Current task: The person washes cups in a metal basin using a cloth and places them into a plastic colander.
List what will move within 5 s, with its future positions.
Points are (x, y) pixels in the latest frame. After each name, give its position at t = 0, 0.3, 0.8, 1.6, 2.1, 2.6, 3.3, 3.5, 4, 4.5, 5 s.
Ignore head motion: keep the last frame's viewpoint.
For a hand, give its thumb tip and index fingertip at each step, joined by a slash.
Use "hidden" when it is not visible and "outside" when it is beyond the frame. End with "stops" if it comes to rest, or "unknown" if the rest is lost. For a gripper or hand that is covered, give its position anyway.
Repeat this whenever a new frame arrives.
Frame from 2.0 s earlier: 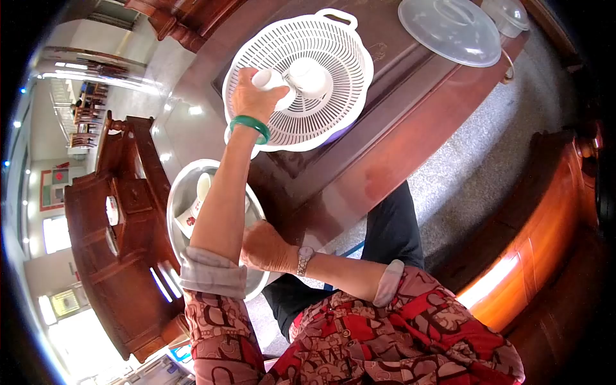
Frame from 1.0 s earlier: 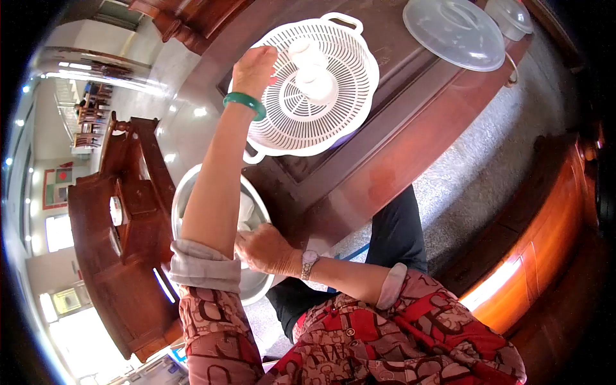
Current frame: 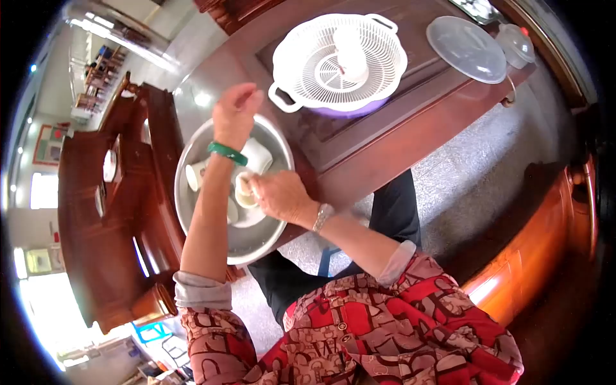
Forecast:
white cloth: (246, 190) (272, 170) (265, 167) (254, 161) (252, 164) (248, 168) (241, 185) (252, 188) (248, 179) (246, 181) (251, 191)
white cup with red print: hidden hidden hidden (256, 161) (249, 165) (231, 190) (238, 186) (244, 187) (234, 187) (229, 194) (232, 193)
left hand: (257, 94)/(253, 88) (338, 35)/(315, 29) (334, 20)/(323, 29) (256, 157)/(240, 162) (260, 175)/(233, 154) (243, 198)/(215, 180) (247, 197)/(227, 174) (253, 199)/(234, 173) (245, 198)/(225, 171) (229, 194)/(219, 176) (223, 192)/(225, 176)
right hand: (255, 191)/(250, 178) (254, 195)/(262, 185) (257, 199)/(262, 196) (255, 170)/(257, 162) (252, 172)/(255, 164) (249, 174)/(252, 165) (248, 190)/(243, 178) (249, 187)/(247, 187) (237, 177)/(241, 180) (237, 184)/(233, 183) (238, 185)/(239, 189)

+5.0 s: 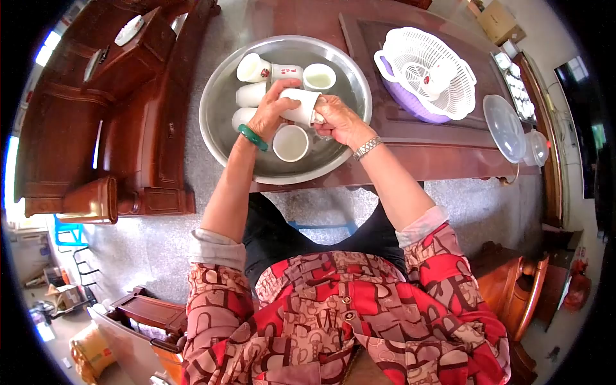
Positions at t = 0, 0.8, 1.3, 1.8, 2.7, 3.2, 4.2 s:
white cloth: (319, 116) hidden hidden (316, 108) (291, 82) (327, 75) (300, 81)
white cup with red print: (299, 106) (297, 103) (297, 103) (290, 95) (286, 93) (278, 79) (271, 82)
left hand: (297, 99)/(300, 88) (291, 85)/(294, 94) (291, 84)/(296, 89) (290, 85)/(287, 82) (305, 107)/(291, 82) (274, 77)/(282, 72) (248, 73)/(274, 65)
right hand: (309, 104)/(308, 108) (299, 113)/(302, 108) (298, 113)/(305, 111) (308, 105)/(309, 107) (292, 87)/(304, 89) (325, 68)/(327, 77) (295, 95)/(299, 84)

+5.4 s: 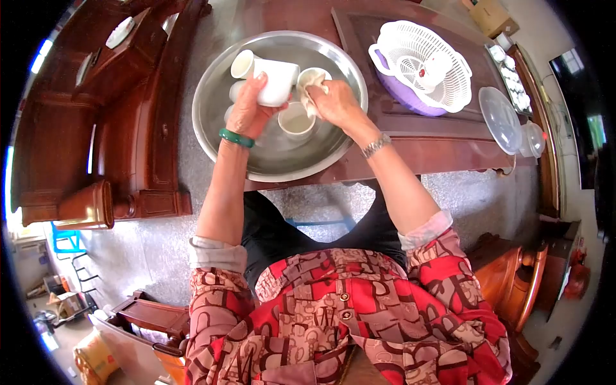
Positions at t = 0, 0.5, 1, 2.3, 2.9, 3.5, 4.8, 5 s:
white cloth: (311, 94) (323, 96) (325, 92) (325, 95) stops
white cup with red print: (275, 82) (286, 87) (290, 97) (267, 60) (271, 68) (305, 96) (290, 74) (298, 79)
left hand: (260, 73)/(275, 70) (293, 96)/(274, 77) (296, 110)/(287, 84) (261, 75)/(271, 40) (284, 96)/(268, 54) (328, 114)/(288, 75) (323, 96)/(286, 55) (328, 105)/(290, 54)
right hand: (307, 89)/(313, 98) (321, 104)/(331, 104) (321, 104)/(331, 104) (322, 104)/(332, 105) (325, 108)/(332, 100) stops

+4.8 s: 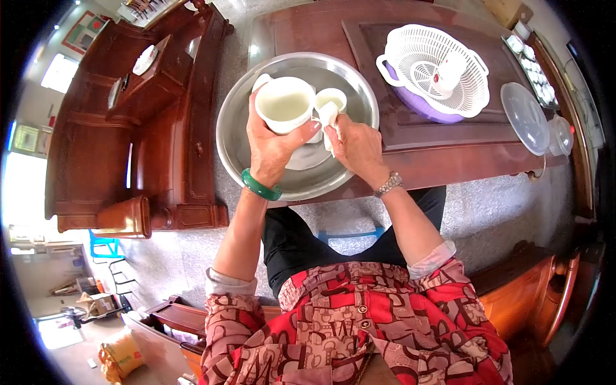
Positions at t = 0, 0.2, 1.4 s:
white cup with red print: (285, 106) (293, 110) (429, 40)
left hand: (316, 124)/(282, 86) (324, 131)/(284, 87) (427, 53)/(431, 22)

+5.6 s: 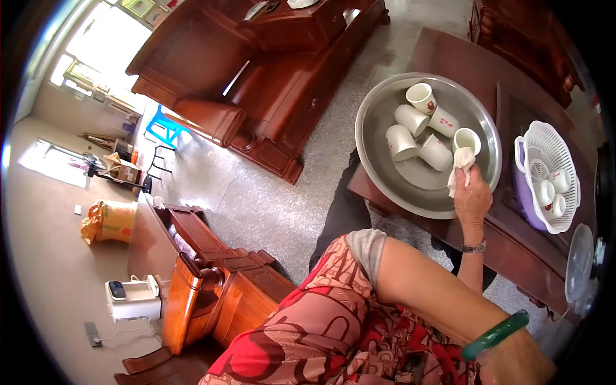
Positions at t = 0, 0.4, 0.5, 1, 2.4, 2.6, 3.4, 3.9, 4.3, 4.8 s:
white cloth: (462, 166) (462, 167) (461, 167) (459, 163) (445, 157) (444, 156) (440, 149) (451, 155) (442, 144) (451, 147)
white cup with red print: (435, 153) (435, 153) (436, 153) (438, 154) (442, 144) (444, 147) (439, 143) (448, 153) (439, 141) (446, 144)
right hand: (459, 169)/(466, 168) (460, 173)/(465, 177) (459, 174)/(464, 177) (457, 173)/(464, 172) (445, 147)/(446, 150) (442, 162)/(447, 162) (435, 170)/(440, 134) (406, 168)/(397, 148) (443, 155)/(456, 128) (449, 159)/(460, 141)

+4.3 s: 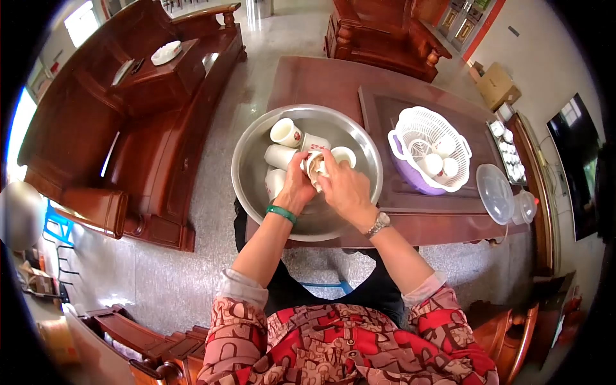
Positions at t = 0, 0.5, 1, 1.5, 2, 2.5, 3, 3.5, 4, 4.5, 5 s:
white cloth: (319, 170) (328, 169) (327, 176) (334, 173) (336, 180) (338, 178) (335, 182) (334, 182) (340, 184) (339, 187) (335, 167)
white cup with red print: (315, 167) (323, 167) (323, 173) (328, 172) (327, 176) (328, 174) (328, 176) (328, 177) (315, 175) (315, 179) (312, 168)
left hand: (307, 149)/(322, 149) (313, 149)/(325, 150) (321, 154)/(324, 159) (322, 158)/(334, 165) (322, 158)/(335, 167) (323, 158)/(333, 163) (325, 163)/(331, 164) (328, 161)/(336, 164) (327, 169)/(305, 166) (318, 163)/(313, 165) (306, 147)/(322, 151)
right hand: (323, 179)/(328, 151) (329, 181)/(334, 161) (326, 174)/(325, 177) (332, 178)/(330, 180) (330, 182)/(328, 185) (332, 179)/(332, 186) (332, 182)/(330, 188) (332, 181)/(333, 186) (352, 183)/(355, 181) (350, 188)/(353, 184) (345, 173)/(344, 166)

